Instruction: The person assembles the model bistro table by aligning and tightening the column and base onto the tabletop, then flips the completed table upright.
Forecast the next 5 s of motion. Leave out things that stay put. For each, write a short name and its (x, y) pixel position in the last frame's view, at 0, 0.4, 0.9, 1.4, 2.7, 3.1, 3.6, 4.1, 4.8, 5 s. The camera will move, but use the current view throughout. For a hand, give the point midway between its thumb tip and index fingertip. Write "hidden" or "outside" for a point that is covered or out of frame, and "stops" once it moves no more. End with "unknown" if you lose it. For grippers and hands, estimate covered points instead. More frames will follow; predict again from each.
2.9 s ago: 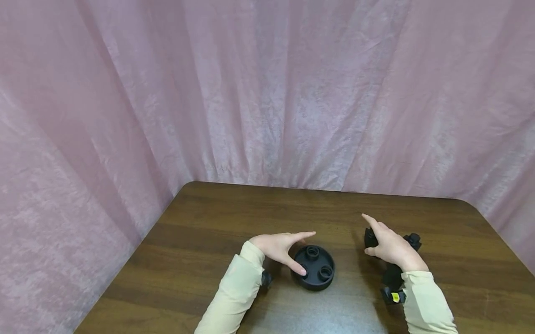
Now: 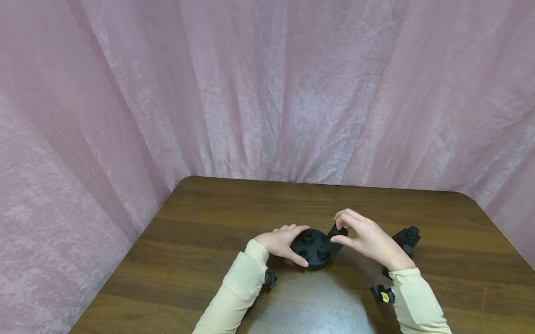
black leg with threaded tip: (335, 238) (321, 236) (323, 236) (327, 236) (331, 244) (329, 244) (328, 245) (325, 245) stops
right hand: (333, 235) (326, 236) (324, 235) (325, 233) (331, 239) (331, 236) (330, 238) (323, 241) (314, 238) (313, 237)

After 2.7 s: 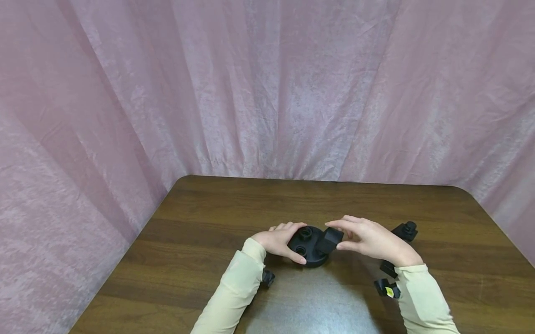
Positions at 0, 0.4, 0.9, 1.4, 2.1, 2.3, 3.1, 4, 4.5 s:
right hand: (328, 237) (328, 233) (327, 235) (320, 238) (312, 236) (310, 235) (316, 226) (329, 231) (326, 229)

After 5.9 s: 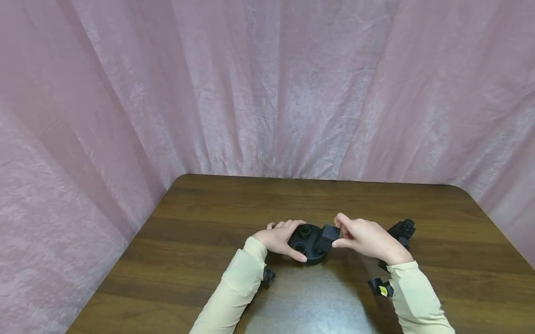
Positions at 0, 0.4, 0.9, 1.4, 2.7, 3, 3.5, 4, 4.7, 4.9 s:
round black top with three sockets: (308, 244) (307, 244) (307, 244) (307, 244) (308, 238) (315, 243) (317, 243) stops
black leg with threaded tip: (327, 238) (327, 239) (327, 238) (327, 238) (325, 228) (329, 226) (329, 225) (325, 218) (319, 218) (319, 218)
black leg with threaded tip: (390, 246) (390, 246) (390, 246) (393, 254) (369, 228) (368, 226) (359, 230) (348, 233) (339, 235) (342, 238)
right hand: (331, 237) (354, 234) (391, 247) (384, 247) (359, 221) (358, 222) (351, 223) (338, 228) (334, 232) (338, 232)

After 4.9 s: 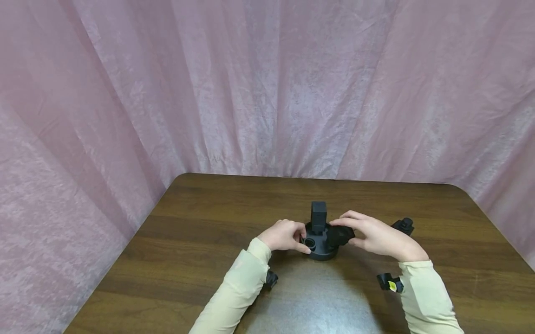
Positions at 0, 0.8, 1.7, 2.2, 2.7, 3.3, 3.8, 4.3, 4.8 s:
right hand: (337, 231) (331, 227) (329, 218) (332, 218) (348, 227) (336, 232) (327, 237) (333, 231) (330, 230)

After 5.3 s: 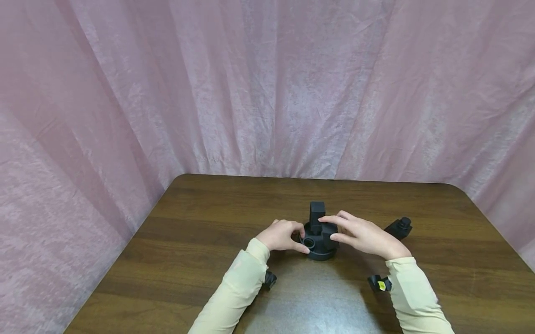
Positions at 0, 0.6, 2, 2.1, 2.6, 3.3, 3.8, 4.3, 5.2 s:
right hand: (323, 228) (334, 224) (344, 231) (344, 232) (342, 233) (343, 229) (381, 210) (400, 228) (384, 224)

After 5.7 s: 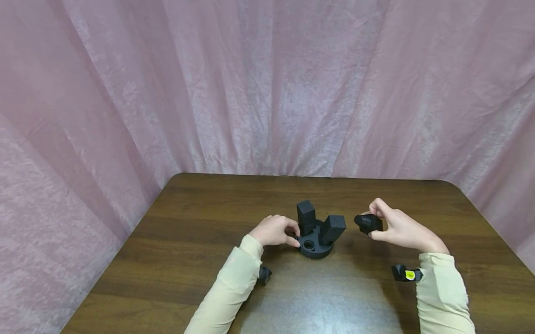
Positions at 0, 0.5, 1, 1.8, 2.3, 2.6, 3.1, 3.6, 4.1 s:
black leg with threaded tip: (332, 228) (326, 217) (326, 214) (328, 212) stops
black leg with threaded tip: (369, 224) (353, 223) (341, 227) (335, 228) (330, 232) (330, 235) (328, 237) (321, 238) (322, 233)
right hand: (367, 225) (346, 226) (336, 228) (330, 224) (330, 227) (331, 231) (329, 232) (320, 230) (320, 228)

